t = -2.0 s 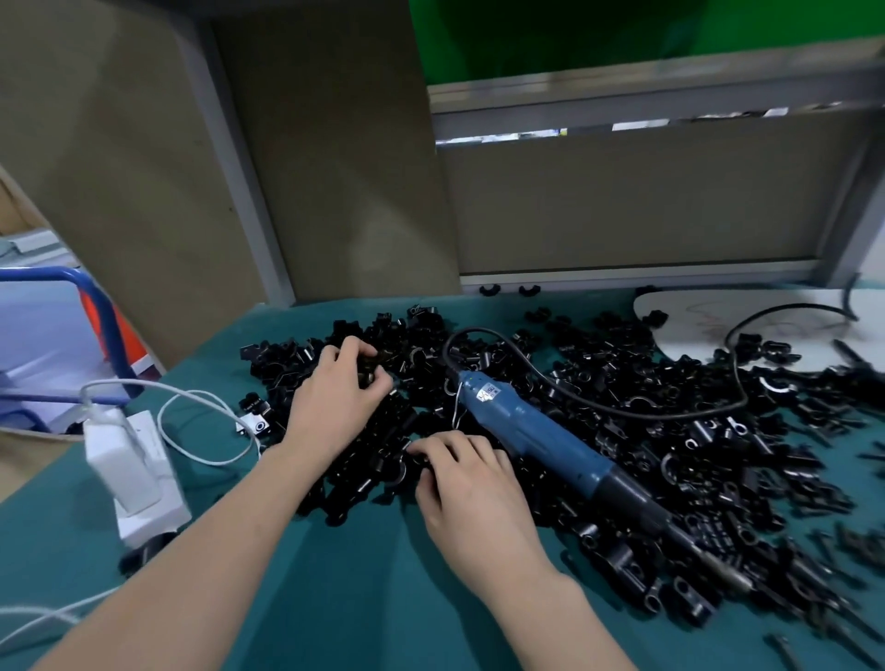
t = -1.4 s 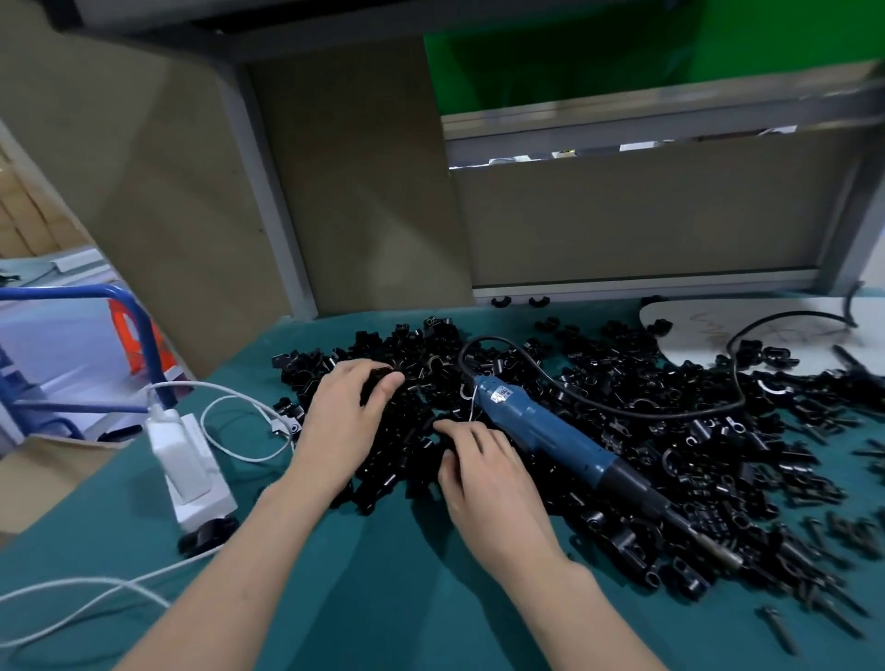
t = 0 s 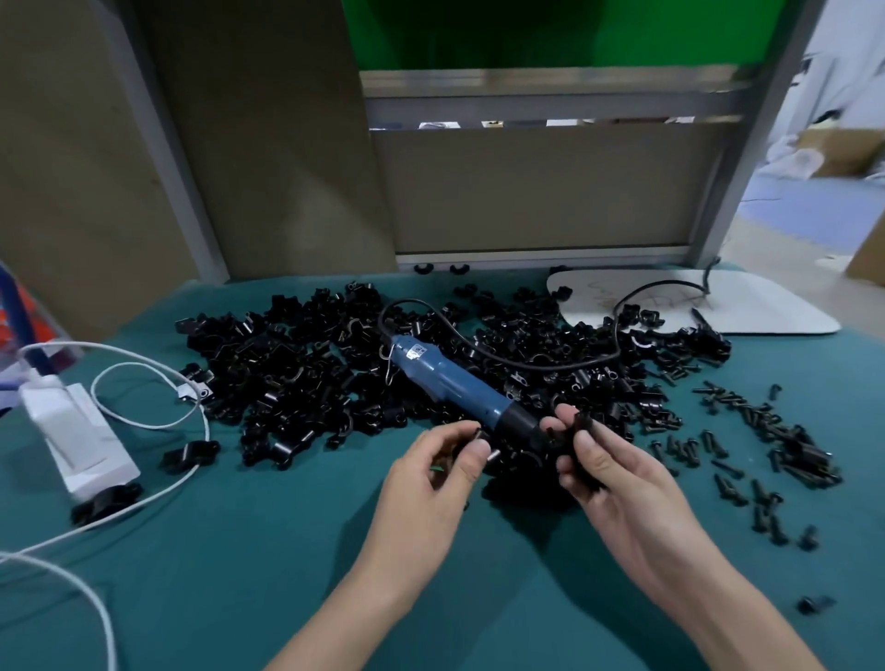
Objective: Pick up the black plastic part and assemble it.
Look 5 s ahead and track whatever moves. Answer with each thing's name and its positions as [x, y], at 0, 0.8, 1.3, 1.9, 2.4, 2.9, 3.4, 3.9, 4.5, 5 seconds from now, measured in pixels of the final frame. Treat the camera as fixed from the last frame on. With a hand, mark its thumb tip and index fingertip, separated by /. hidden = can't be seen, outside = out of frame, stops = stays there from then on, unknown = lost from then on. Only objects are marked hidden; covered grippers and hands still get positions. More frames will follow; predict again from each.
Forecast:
black clamp body: [527, 466] [526, 480] [545, 468] [544, 472] [543, 475] [549, 480] [553, 474] outside outside outside
black curved clamp cap: [470, 448] [508, 478] [505, 456] [518, 465] [520, 466] [525, 472] [530, 466] hidden hidden hidden
left hand: [483, 445]/[484, 428] [507, 466]/[518, 451] [500, 472]/[499, 443] [521, 490]/[520, 455] [526, 505]/[521, 452] [544, 515]/[526, 466] [536, 518]/[500, 425] [701, 480]/[694, 425] [778, 404]/[770, 380] [717, 435]/[737, 428]
right hand: [578, 446]/[555, 411] [533, 465]/[501, 443] [538, 463]/[525, 425] [534, 470]/[516, 443] [533, 469]/[515, 442] [527, 473]/[518, 441] [528, 473]/[519, 447] outside outside outside

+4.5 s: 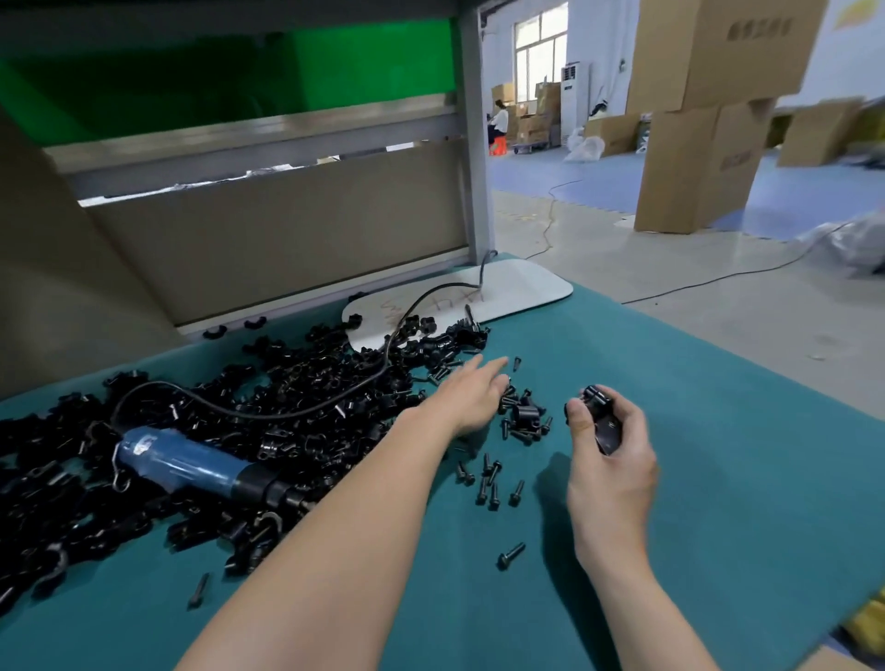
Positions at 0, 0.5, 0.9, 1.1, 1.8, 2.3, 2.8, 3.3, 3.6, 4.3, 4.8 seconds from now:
black clamp body: [600, 418] [594, 419] [588, 419] [594, 419] [595, 420] [587, 419] [571, 423] stops
left hand: [504, 377]/[505, 356] [463, 422]/[482, 408] [437, 389]/[442, 369] [466, 374]/[453, 357] [482, 364]/[473, 365] [421, 417]/[434, 405] [324, 489]/[324, 460] [331, 439]/[324, 434] [338, 465]/[376, 429] [280, 429]/[299, 441] [306, 522]/[310, 518]
right hand: [577, 397]/[592, 394] [566, 400]/[583, 397] [563, 403]/[578, 395] [570, 403]/[583, 397] [571, 403]/[582, 398] [562, 403]/[577, 395] [545, 408]/[557, 397] stops

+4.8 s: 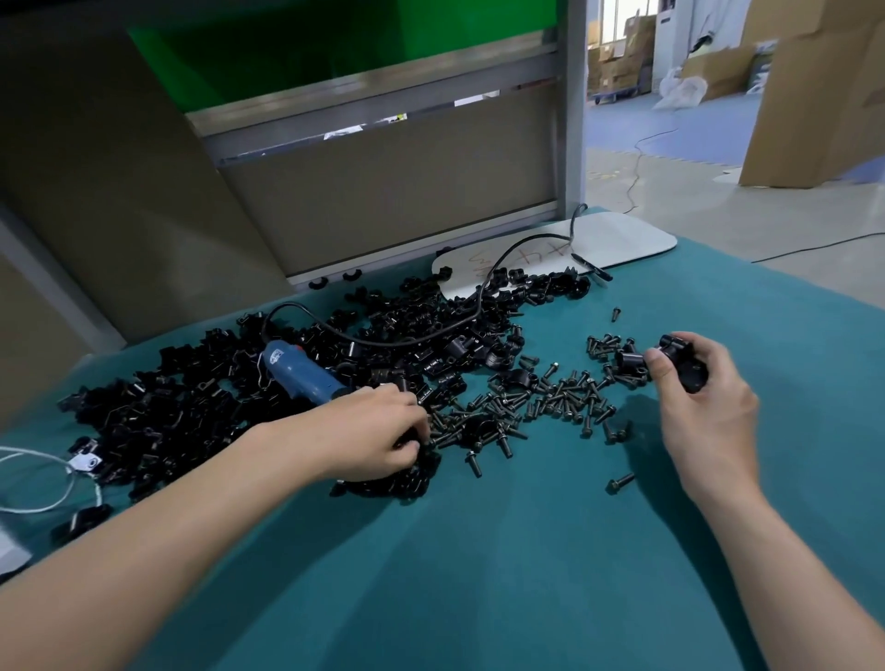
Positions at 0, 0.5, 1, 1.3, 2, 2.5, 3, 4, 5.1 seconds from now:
black clamp body: [683, 362] [687, 361] [636, 366] [618, 366] [385, 461] [374, 473] [371, 478] [375, 481] [484, 384]
left hand: [424, 438]/[424, 438] [443, 434]/[458, 396] [458, 426]/[478, 389] [459, 405]/[473, 397] [332, 463]/[332, 441] [340, 465]/[345, 456] [329, 461]/[352, 468] [341, 468]/[354, 486] [403, 402]/[395, 410]
right hand: [655, 350]/[665, 340] [655, 349]/[667, 334] [606, 358]/[618, 337] [589, 358]/[598, 340] [377, 458]/[368, 438] [358, 476]/[347, 454] [357, 486]/[344, 458] [354, 489]/[347, 464] [491, 369]/[475, 364]

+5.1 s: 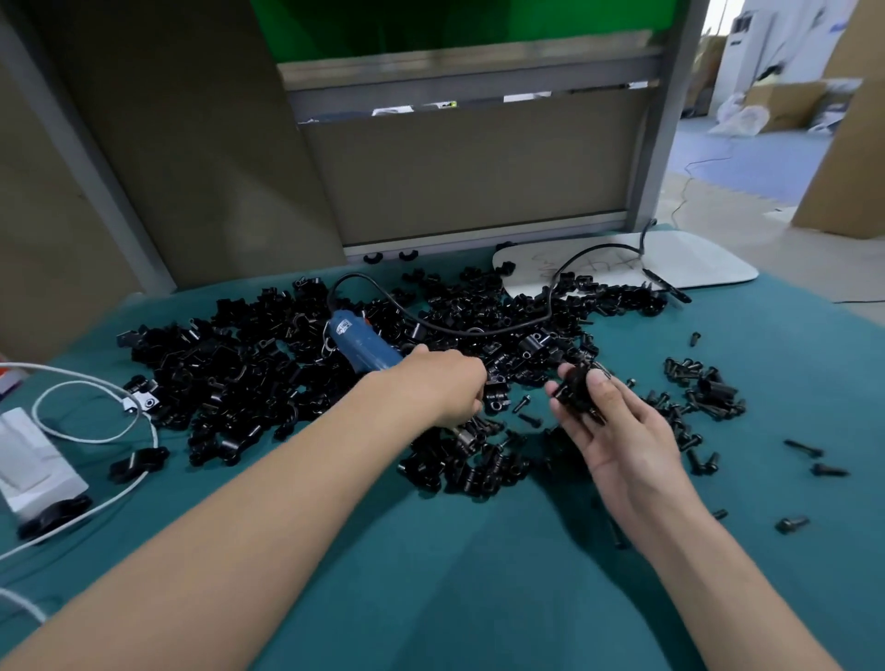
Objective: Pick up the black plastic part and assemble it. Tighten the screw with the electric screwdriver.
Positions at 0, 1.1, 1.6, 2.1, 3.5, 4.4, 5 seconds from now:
blue electric screwdriver: [373, 351] [373, 351] [373, 351] [373, 351] [373, 351] [394, 365] [420, 309]
black clamp body: [581, 392] [517, 429] [518, 429] [519, 430] [513, 437] [552, 413] [572, 401]
left hand: [477, 395]/[465, 401] [490, 441]/[488, 432] [503, 449]/[499, 426] [496, 437]/[493, 442] [486, 442]/[487, 458] [403, 339]/[380, 374] [424, 263]/[417, 271]
right hand: [594, 378]/[570, 370] [522, 408]/[498, 400] [516, 412]/[496, 403] [515, 420]/[494, 408] [510, 418]/[492, 403] [559, 393]/[534, 387] [578, 382]/[558, 375]

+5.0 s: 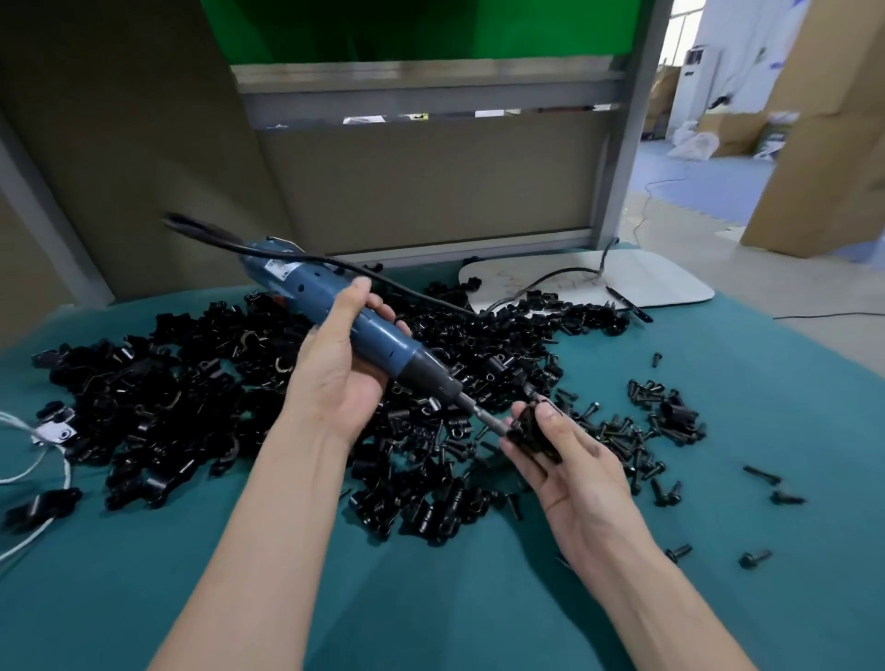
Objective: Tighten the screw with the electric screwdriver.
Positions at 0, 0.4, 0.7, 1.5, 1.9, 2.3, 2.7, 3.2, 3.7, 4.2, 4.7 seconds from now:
blue electric screwdriver: [371, 336] [364, 348] [369, 357] [374, 360] [374, 358] [373, 355] [373, 356] [376, 358] [371, 368] [334, 364] [356, 366]
left hand: [378, 284]/[369, 293] [372, 302]/[361, 314] [379, 312]/[363, 324] [383, 316]/[371, 327] [384, 317]/[372, 328] [385, 313]/[376, 325] [386, 317]/[377, 329] [387, 322]/[377, 335] [372, 322]/[366, 337] [334, 323]/[328, 337] [352, 324]/[348, 336]
right hand: [540, 413]/[521, 403] [528, 417]/[518, 404] [531, 419]/[522, 401] [532, 420]/[522, 401] [530, 421]/[521, 402] [528, 419]/[516, 405] [527, 422]/[512, 412] [528, 422]/[520, 403] [508, 417]/[516, 385] [509, 428]/[510, 395] [501, 435]/[502, 404]

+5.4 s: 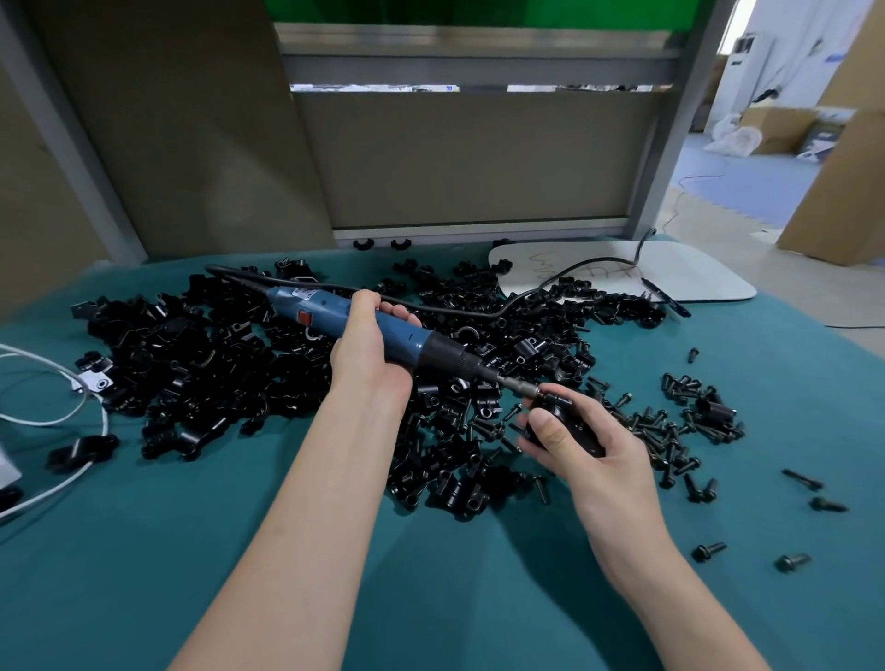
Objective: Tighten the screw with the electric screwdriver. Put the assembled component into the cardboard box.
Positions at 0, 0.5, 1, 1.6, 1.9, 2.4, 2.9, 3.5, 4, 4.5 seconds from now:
blue electric screwdriver: [394, 338] [399, 340] [402, 341] [403, 357] [378, 355] [381, 384] [361, 370] stops
black clamp body: [564, 423] [565, 422] [566, 425] [565, 429] [544, 440] [567, 429] [619, 501] outside hidden hidden
left hand: [393, 296]/[386, 307] [397, 299]/[387, 308] [402, 301]/[390, 308] [404, 321]/[395, 327] [361, 308]/[370, 329] [358, 271]/[360, 268] [635, 500]/[608, 481] outside [444, 498]/[432, 455] [414, 442]/[387, 403]
right hand: [542, 411]/[538, 383] [540, 413]/[539, 382] [538, 418]/[539, 384] [528, 429]/[535, 391] [511, 443]/[510, 397] [604, 390]/[559, 395] [642, 450]/[607, 460] outside [592, 528]/[586, 474] [470, 413]/[484, 369]

